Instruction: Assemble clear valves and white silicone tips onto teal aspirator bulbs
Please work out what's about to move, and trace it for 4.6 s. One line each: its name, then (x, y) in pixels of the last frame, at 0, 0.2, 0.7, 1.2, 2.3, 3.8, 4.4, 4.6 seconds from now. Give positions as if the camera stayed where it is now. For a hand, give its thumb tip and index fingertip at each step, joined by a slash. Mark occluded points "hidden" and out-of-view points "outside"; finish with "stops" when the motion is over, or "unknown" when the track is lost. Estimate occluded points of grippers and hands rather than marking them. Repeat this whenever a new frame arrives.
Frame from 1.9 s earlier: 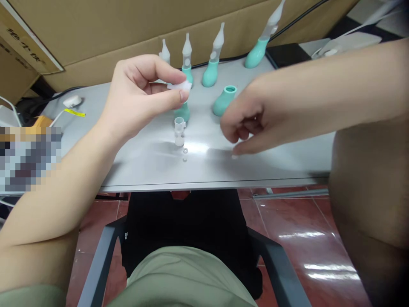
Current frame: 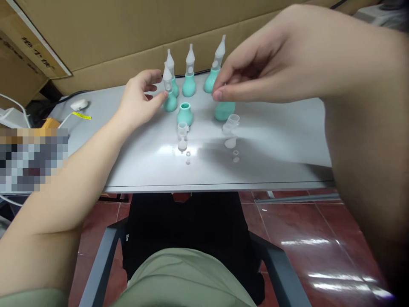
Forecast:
teal aspirator bulb: (170, 102) (170, 102) (165, 101) (151, 92) (139, 93) (142, 105) (152, 99) (152, 100)
clear plastic valve chamber: (168, 87) (167, 86) (165, 88) (163, 78) (161, 85) (161, 79) (166, 86) (165, 88)
white silicone tip: (167, 74) (167, 74) (166, 81) (178, 65) (171, 80) (153, 147) stops
left hand: (168, 96)/(161, 76) (167, 97)/(166, 74) (168, 95)/(166, 83) (179, 92)/(174, 88) (156, 106)/(162, 89) (161, 92)/(167, 85) (169, 105)/(168, 96) (170, 107)/(171, 99)
right hand: (218, 91)/(216, 96) (197, 76)/(181, 75) (173, 71)/(156, 74) (186, 59)/(173, 45) (159, 71)/(168, 78) (157, 114)/(170, 126) (140, 89)/(167, 90) (140, 79)/(168, 90)

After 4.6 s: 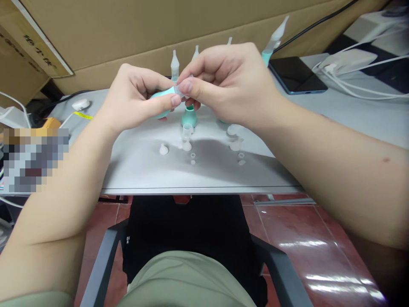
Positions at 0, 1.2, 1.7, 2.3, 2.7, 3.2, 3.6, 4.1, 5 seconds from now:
teal aspirator bulb: (162, 102) (162, 103) (162, 104) (157, 101) (160, 110) (159, 116) (158, 123) stops
clear plastic valve chamber: (181, 90) (182, 92) (182, 92) (186, 86) (178, 105) (177, 109) (188, 92) (183, 87) (171, 92)
left hand: (181, 109)/(179, 101) (182, 106)/(179, 105) (179, 106)/(176, 106) (171, 99)/(168, 89) (169, 113)/(159, 98) (157, 122)/(157, 105) (174, 103)/(182, 81) (191, 113)/(192, 67) (197, 110)/(167, 91)
right hand: (156, 81)/(181, 92) (165, 83)/(183, 93) (167, 74)/(180, 91) (172, 57)/(183, 79) (155, 104)/(173, 99) (161, 122)/(173, 110) (154, 99)/(186, 90) (158, 89)/(198, 70) (158, 101)/(183, 98)

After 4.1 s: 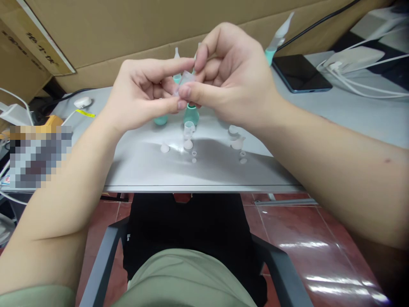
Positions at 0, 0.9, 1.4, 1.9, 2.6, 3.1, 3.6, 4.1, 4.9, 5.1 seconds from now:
clear plastic valve chamber: (185, 84) (173, 88) (176, 85) (178, 86) (175, 84) (177, 86) (179, 86) (178, 87) (177, 94) (177, 94)
left hand: (193, 110)/(195, 64) (199, 106)/(169, 88) (202, 95)/(175, 87) (206, 98)/(178, 90) (205, 91)/(176, 88) (208, 96)/(180, 91) (207, 93)/(179, 92) (206, 94)/(179, 91) (198, 103)/(177, 96) (194, 109)/(176, 95)
right hand: (160, 84)/(201, 66) (160, 98)/(185, 95) (166, 85)/(192, 93) (168, 88)/(193, 93) (163, 83)/(191, 91) (163, 90)/(190, 92) (163, 89)/(189, 92) (165, 95)/(193, 91) (174, 97)/(188, 98) (177, 96)/(189, 99)

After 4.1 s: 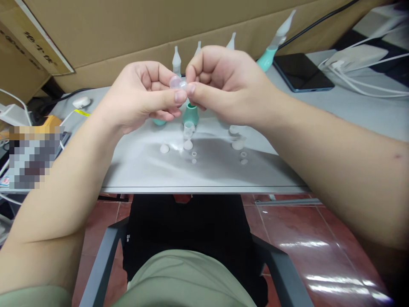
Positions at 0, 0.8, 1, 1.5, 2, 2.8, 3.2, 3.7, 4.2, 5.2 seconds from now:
clear plastic valve chamber: (178, 85) (177, 93) (177, 93) (176, 95) (171, 96) (157, 119) (157, 125) (156, 131) stops
white silicone tip: (164, 148) (164, 148) (164, 148) (164, 148) (164, 148) (164, 148) (164, 148) (164, 148) (165, 145) (170, 89)
small translucent ring valve: hidden (183, 92) (183, 92) (184, 92) (181, 93) hidden hidden (160, 155) stops
left hand: (207, 93)/(178, 89) (198, 102)/(176, 95) (194, 109)/(175, 94) (188, 112)/(173, 89) (179, 119)/(169, 92) (159, 130)/(156, 117) (155, 132)/(149, 133) (157, 136)/(146, 138) (153, 139)/(161, 136) (247, 160)/(244, 68)
right hand: (164, 94)/(193, 89) (174, 96)/(188, 97) (177, 95)/(189, 98) (177, 89)/(190, 95) (173, 105)/(187, 97) (167, 139)/(169, 151) (165, 141)/(169, 152) (166, 139)/(166, 149) (168, 136)/(171, 148) (165, 82)/(185, 79)

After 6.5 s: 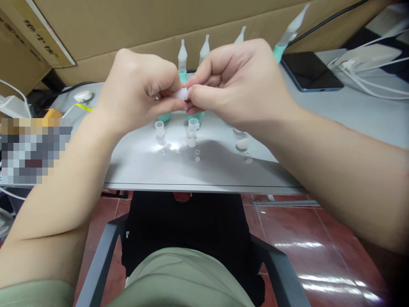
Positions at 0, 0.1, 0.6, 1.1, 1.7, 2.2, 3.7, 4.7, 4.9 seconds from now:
white silicone tip: (182, 94) (184, 94) (179, 85) (181, 84) (184, 79) (184, 76) (182, 85) stops
left hand: (226, 124)/(220, 112) (215, 113)/(196, 110) (187, 101)/(159, 100) (181, 94)/(161, 97) (193, 85)/(168, 91) (192, 81)/(171, 89) (204, 104)/(198, 87) (191, 105)/(166, 98) (210, 121)/(208, 84)
right hand: (177, 90)/(191, 99) (174, 91)/(192, 98) (164, 73)/(186, 84) (161, 69)/(192, 84) (176, 73)/(197, 82) (171, 70)/(194, 77) (182, 83)/(185, 82) (165, 80)/(180, 83) (176, 86)/(186, 87)

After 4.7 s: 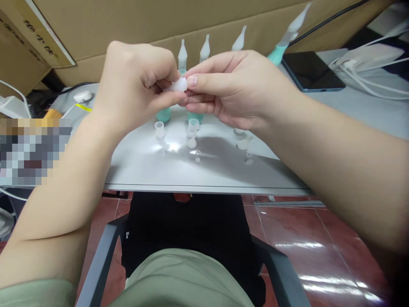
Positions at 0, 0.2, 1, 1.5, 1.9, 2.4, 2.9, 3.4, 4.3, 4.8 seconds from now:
white silicone tip: (180, 84) (183, 85) (160, 140) (160, 140) (158, 140) (158, 142) (158, 142) (158, 142) hidden hidden
left hand: (193, 103)/(166, 97) (213, 120)/(210, 82) (150, 139)/(155, 147) (142, 137)/(151, 149) (146, 144)/(153, 146) (180, 93)/(180, 93) (188, 86)/(191, 93) (188, 90)/(194, 96) (183, 138)/(194, 143) (174, 136)/(179, 148)
right hand: (166, 76)/(182, 80) (177, 83)/(188, 84) (169, 153)/(174, 165) (171, 150)/(178, 164) (169, 127)/(164, 141) (203, 94)/(183, 92) (200, 103)/(186, 102) (203, 100)/(186, 102) (205, 105)/(206, 128) (206, 150)/(193, 153)

